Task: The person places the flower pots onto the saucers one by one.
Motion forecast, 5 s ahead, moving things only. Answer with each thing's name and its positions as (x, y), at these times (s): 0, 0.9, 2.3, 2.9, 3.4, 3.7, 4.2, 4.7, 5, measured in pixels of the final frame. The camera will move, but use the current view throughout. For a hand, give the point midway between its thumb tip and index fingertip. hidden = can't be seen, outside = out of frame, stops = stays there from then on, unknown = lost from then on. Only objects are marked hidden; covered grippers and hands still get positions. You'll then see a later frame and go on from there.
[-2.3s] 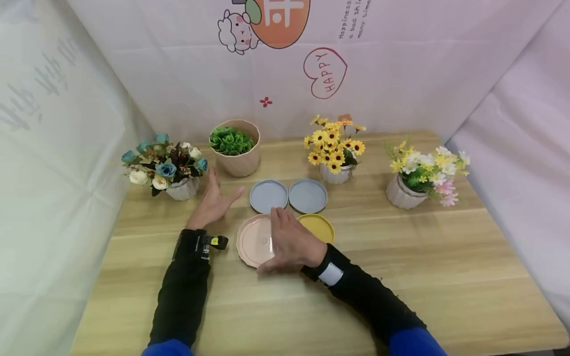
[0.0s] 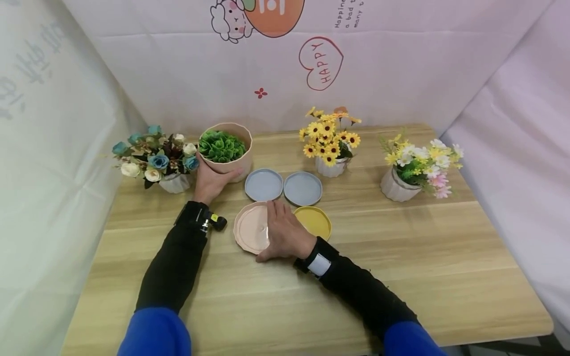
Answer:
pink pot with green plant: (225, 151) (224, 168) (204, 202) (222, 199) (254, 209) (257, 212) (254, 213) (236, 208) (224, 201)
pink saucer: (256, 228) (257, 228) (258, 228) (258, 229) (266, 245) (266, 245) (259, 243) (252, 241) (242, 235)
left hand: (227, 154) (228, 171) (207, 207) (226, 205) (257, 214) (261, 217) (254, 218) (235, 213) (223, 208)
right hand: (266, 231) (267, 231) (267, 229) (269, 227) (280, 202) (273, 209) (270, 212) (252, 206) (241, 201)

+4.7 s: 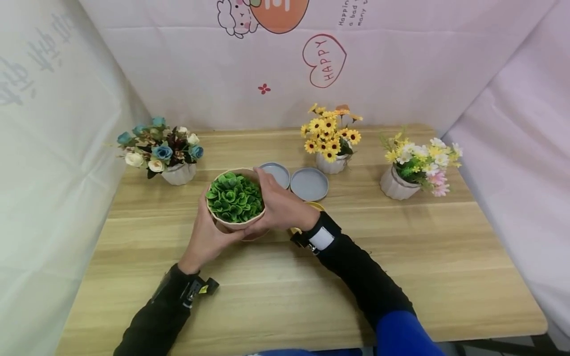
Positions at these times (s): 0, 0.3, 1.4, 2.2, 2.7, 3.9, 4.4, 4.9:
pink pot with green plant: (237, 201) (226, 193) (230, 162) (237, 142) (240, 133) stops
pink saucer: (252, 233) (242, 227) (243, 194) (247, 174) (248, 164) (247, 158) stops
yellow saucer: (310, 214) (310, 214) (310, 214) (310, 214) (310, 214) (310, 214) (308, 221) (298, 218)
left hand: (236, 206) (225, 201) (230, 170) (238, 148) (241, 137) (216, 178) (177, 183) (181, 164)
right hand: (253, 199) (242, 193) (243, 161) (252, 139) (256, 130) (300, 182) (320, 229) (305, 225)

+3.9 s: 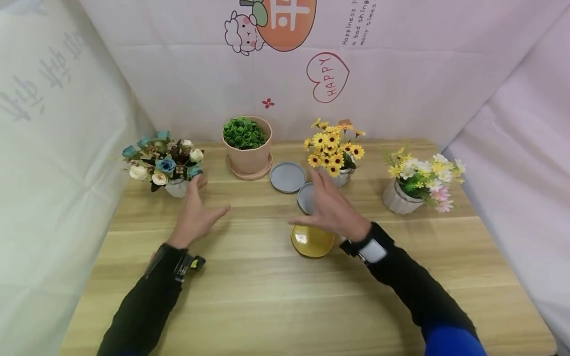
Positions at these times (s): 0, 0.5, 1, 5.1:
yellow saucer: (313, 237) (313, 236) (301, 235) (274, 229)
left hand: (220, 189) (180, 194) (185, 175) unknown
right hand: (304, 195) (324, 242) (309, 238) (283, 232)

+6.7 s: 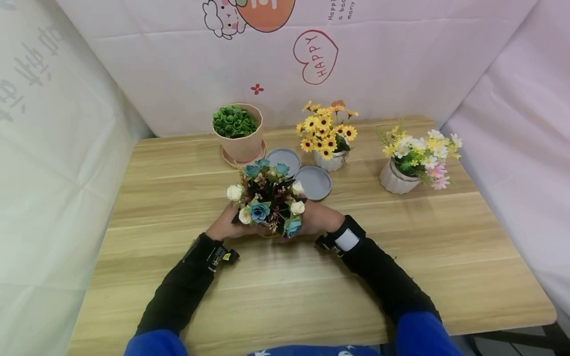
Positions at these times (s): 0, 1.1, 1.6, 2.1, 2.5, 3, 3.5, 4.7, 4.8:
white pot with blue and cream roses: (268, 202) (250, 202) (228, 194) (208, 183) (195, 174) (186, 159) (184, 153) stops
yellow saucer: (271, 234) hidden hidden (220, 214) (210, 203) (201, 190) (198, 184) (199, 178) (199, 178)
left hand: (267, 208) (262, 213) (239, 209) (215, 202) (204, 197) (195, 174) (193, 167) (246, 197) (255, 194)
right hand: (281, 220) (265, 213) (253, 202) unknown

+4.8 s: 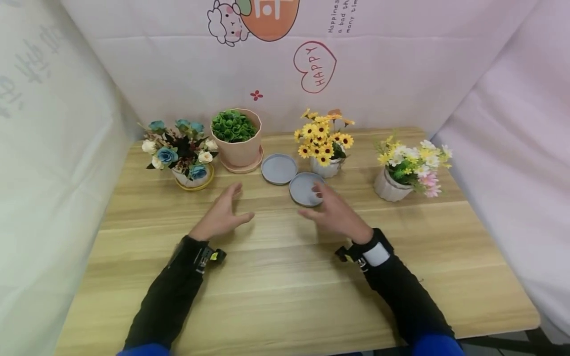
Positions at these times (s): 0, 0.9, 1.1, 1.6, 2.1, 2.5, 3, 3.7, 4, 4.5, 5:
gray saucer: (280, 169) (281, 168) (282, 168) (282, 169) (276, 177) (269, 186) (266, 201) (277, 224) (288, 230) stops
left hand: (252, 197) (279, 172) (280, 169) (284, 168) (279, 175) (270, 184) (267, 200) (279, 224) (290, 230) stops
right hand: (311, 194) (331, 151) (326, 153) (326, 154) (326, 153) (325, 153) (326, 152) (325, 153) (325, 152) (326, 155) (329, 159)

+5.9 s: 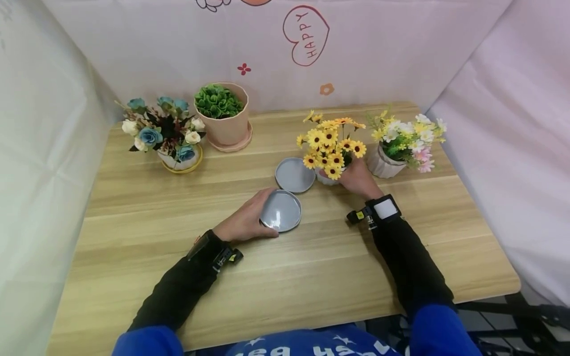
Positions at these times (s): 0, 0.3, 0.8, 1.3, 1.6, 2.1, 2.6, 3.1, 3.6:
white pot with yellow daisies: (330, 151) (332, 160) (328, 170) (319, 176) (294, 185) (275, 196) (272, 199) (274, 199) (265, 199)
right hand: (337, 155) (339, 163) (335, 175) (336, 184) (311, 190) (287, 199) (284, 202) (286, 210) (275, 209)

